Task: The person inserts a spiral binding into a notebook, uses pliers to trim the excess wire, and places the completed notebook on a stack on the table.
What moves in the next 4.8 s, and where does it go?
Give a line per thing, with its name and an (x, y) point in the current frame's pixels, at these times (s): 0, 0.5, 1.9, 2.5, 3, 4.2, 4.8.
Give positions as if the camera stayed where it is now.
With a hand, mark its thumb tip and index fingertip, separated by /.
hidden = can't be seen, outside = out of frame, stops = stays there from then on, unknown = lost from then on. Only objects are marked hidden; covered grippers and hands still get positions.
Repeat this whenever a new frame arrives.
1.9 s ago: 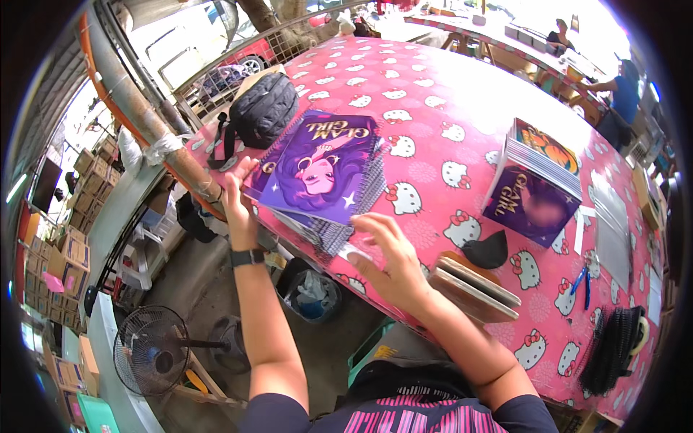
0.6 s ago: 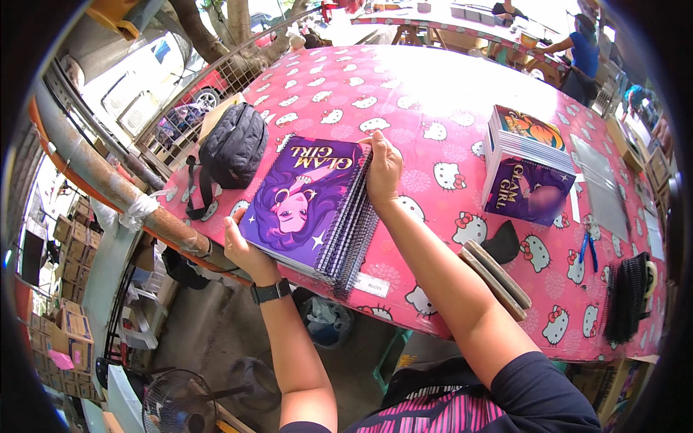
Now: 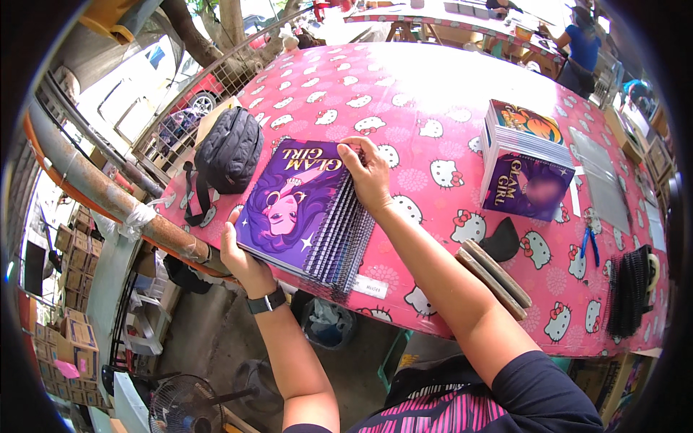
wooden slotted notebook holder: (494, 278) (494, 278) (513, 304) (519, 312) stops
purple Glam Girl notebook: (526, 186) (526, 186) (526, 186) (568, 195) (578, 275) (536, 293) (538, 296)
left hand: (221, 226)/(238, 211) (217, 235)/(239, 217) (511, 215)/(514, 197) (555, 164)/(560, 156) (590, 285)/(616, 259) (474, 270)/(471, 251) outside
right hand: (342, 145)/(344, 144) (353, 162)/(364, 144) (542, 310)/(535, 282) (582, 297)/(592, 278) (568, 296)/(570, 284) (606, 280)/(605, 278) unknown

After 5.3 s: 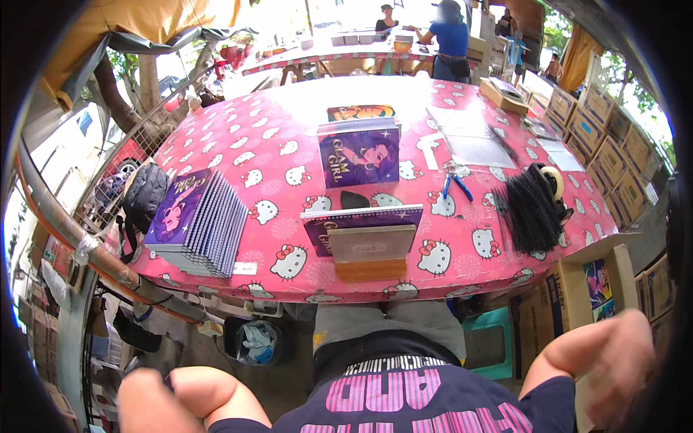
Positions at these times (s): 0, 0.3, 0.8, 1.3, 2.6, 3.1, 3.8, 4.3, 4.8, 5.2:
black spiral binding coil: hidden hidden hidden hidden (457, 219) (440, 223) (437, 223) (437, 225) (435, 224) (428, 225)
left hand: outside (301, 403)/(296, 403) (300, 402)/(292, 407) (364, 272)/(363, 255) (415, 227)/(411, 208) (409, 229)/(413, 219) (405, 229)/(408, 223) (404, 230)/(409, 224) (407, 230)/(410, 225) (407, 230)/(414, 221)
right hand: (580, 391)/(568, 393) (465, 386)/(466, 387) (466, 388)/(470, 392) (503, 231)/(508, 231) (454, 220)/(444, 206) (437, 224)/(431, 220) (424, 230)/(418, 219) stops

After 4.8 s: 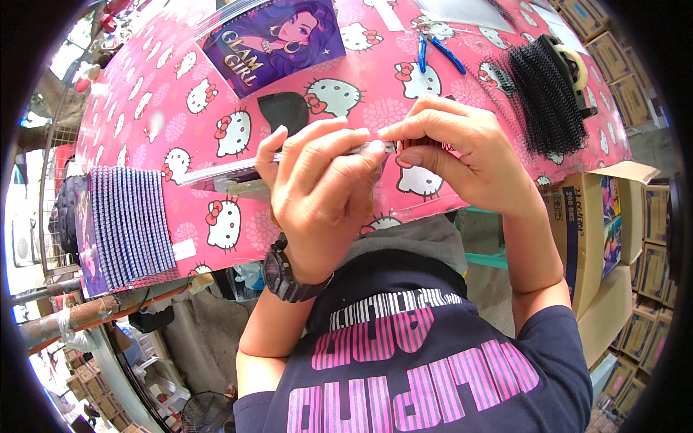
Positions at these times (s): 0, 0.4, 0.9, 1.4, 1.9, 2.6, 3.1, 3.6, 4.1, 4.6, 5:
purple Glam Girl notebook: (276, 165) (282, 160) (283, 171) (272, 168) (275, 167) (278, 172) (287, 167) (289, 167) (288, 173) (301, 170) (303, 170)
black rubber pad: (284, 111) (284, 111) (284, 111) (344, 114) (382, 120) (391, 107) (375, 116) (360, 118) (333, 118) (319, 108) (301, 131)
black spiral binding coil: (424, 146) (411, 147) (453, 162) (439, 174) (451, 148) (426, 170) (412, 151) (423, 159) (429, 153) (387, 162) (371, 166)
left hand: (373, 160)/(376, 155) (373, 158)/(382, 146) (399, 170)/(393, 138) (390, 173)/(395, 150) (373, 161)/(377, 132) (388, 174)/(371, 145) (363, 171)/(339, 153) (360, 172)/(323, 136) (335, 179)/(297, 139) (275, 176)/(200, 152) (261, 175)/(229, 152)
right hand: (402, 156)/(387, 134) (404, 160)/(390, 132) (355, 106)/(326, 84) (357, 141)/(330, 101) (387, 154)/(373, 106) (436, 109)/(382, 109) (433, 120)/(377, 127) (392, 124)/(358, 123) (364, 133)/(337, 124) (368, 146)/(328, 122) (344, 146)/(316, 126)

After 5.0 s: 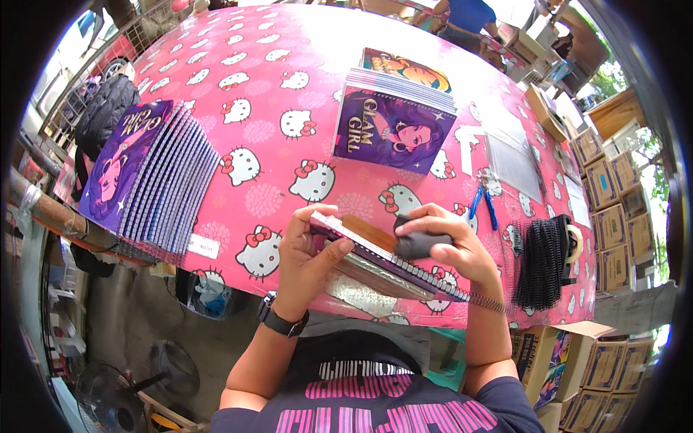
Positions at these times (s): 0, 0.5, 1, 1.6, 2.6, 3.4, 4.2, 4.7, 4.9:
purple Glam Girl notebook: (379, 258) (382, 260) (388, 260) (396, 264) (425, 285) (406, 270) (130, 161) (125, 155) (125, 155)
black rubber pad: (420, 242) (417, 242) (398, 226) (396, 235) (398, 213) stops
black spiral binding coil: (439, 284) (439, 286) (422, 273) (414, 269) (463, 299) (434, 288) hidden hidden hidden
left hand: (352, 245)/(331, 207) (341, 236)/(326, 200) (344, 240)/(332, 203) (333, 231)/(337, 207) (434, 297)/(441, 286) (433, 295)/(428, 269) (83, 184)/(74, 182) (69, 196)/(48, 200) (240, 185)/(142, 123)
right hand: (444, 269)/(410, 235) (432, 254)/(410, 227) (413, 239)/(396, 220) (401, 227)/(374, 219) (440, 306)/(456, 274) (439, 302)/(450, 271) (450, 187)/(449, 174) (428, 115)/(430, 100) (433, 131)/(440, 118)

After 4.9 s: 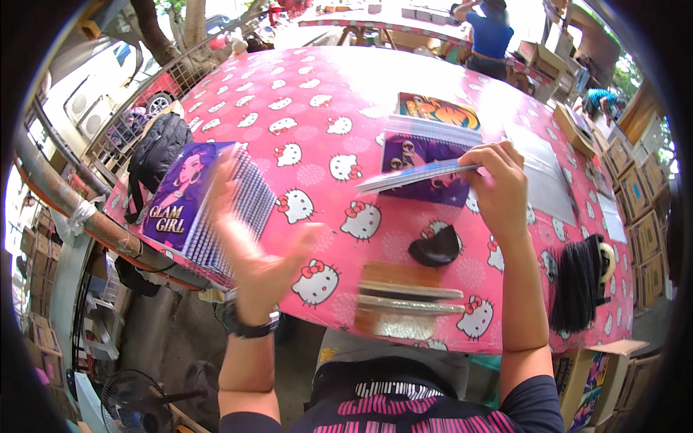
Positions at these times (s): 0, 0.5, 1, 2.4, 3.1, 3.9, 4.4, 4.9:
purple Glam Girl notebook: (422, 176) (424, 274) (374, 290) (392, 282) (391, 286) (396, 286) (389, 284) (388, 290)
black rubber pad: (435, 248) (435, 248) (435, 248) (435, 248) (435, 248) (435, 248) (436, 246) (457, 249)
black spiral binding coil: hidden hidden (545, 262) (483, 307) (487, 313) (488, 316) (484, 321) (488, 317)
left hand: (303, 224)/(219, 169) (378, 275)/(365, 241) (322, 268)/(325, 248) (458, 312)/(465, 295) (447, 315)/(456, 316) (458, 310)/(466, 306) (462, 320)/(466, 305) (454, 319)/(464, 301)
right hand: (463, 171)/(467, 158) (465, 312)/(471, 298) (539, 264)/(542, 257) (486, 307)/(480, 296) (486, 313)/(477, 305) (479, 319)/(473, 297) (432, 275)/(442, 229) (478, 316)/(480, 309)

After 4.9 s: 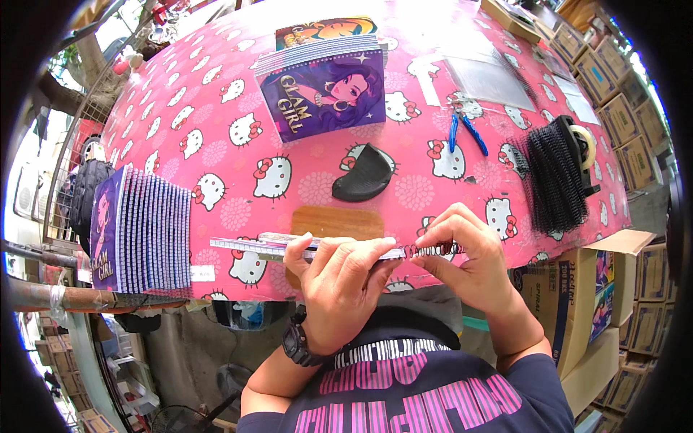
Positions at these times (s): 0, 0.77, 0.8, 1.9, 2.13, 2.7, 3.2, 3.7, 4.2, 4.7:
purple Glam Girl notebook: (303, 250) (300, 244) (300, 245) (312, 243) (316, 249) (304, 249) (317, 244) (323, 246) (325, 240) (336, 253)
black rubber pad: (363, 176) (361, 177) (360, 177) (398, 217) (377, 215) (350, 245) (352, 228) (313, 223) (288, 192) (328, 197)
black spiral binding coil: (435, 250) (427, 263) (427, 264) (430, 259) (420, 262) (397, 266) (400, 252) (380, 253) (343, 239) (353, 246)
left hand: (392, 262)/(390, 240) (395, 263)/(391, 250) (394, 263)/(390, 248) (377, 264)/(357, 234) (349, 259)/(327, 236) (349, 260)/(284, 187) (286, 241)/(242, 206) (266, 236)/(244, 209) (260, 234)/(243, 209) (280, 236)/(263, 216)
right hand: (420, 252)/(421, 241) (365, 205)/(362, 162) (364, 203)/(363, 161) (405, 243)/(398, 210) (399, 258)/(383, 221) (408, 263)/(352, 231) (358, 237)/(331, 225) (313, 240)/(304, 218) (283, 219)/(284, 192) (376, 231)/(353, 182)

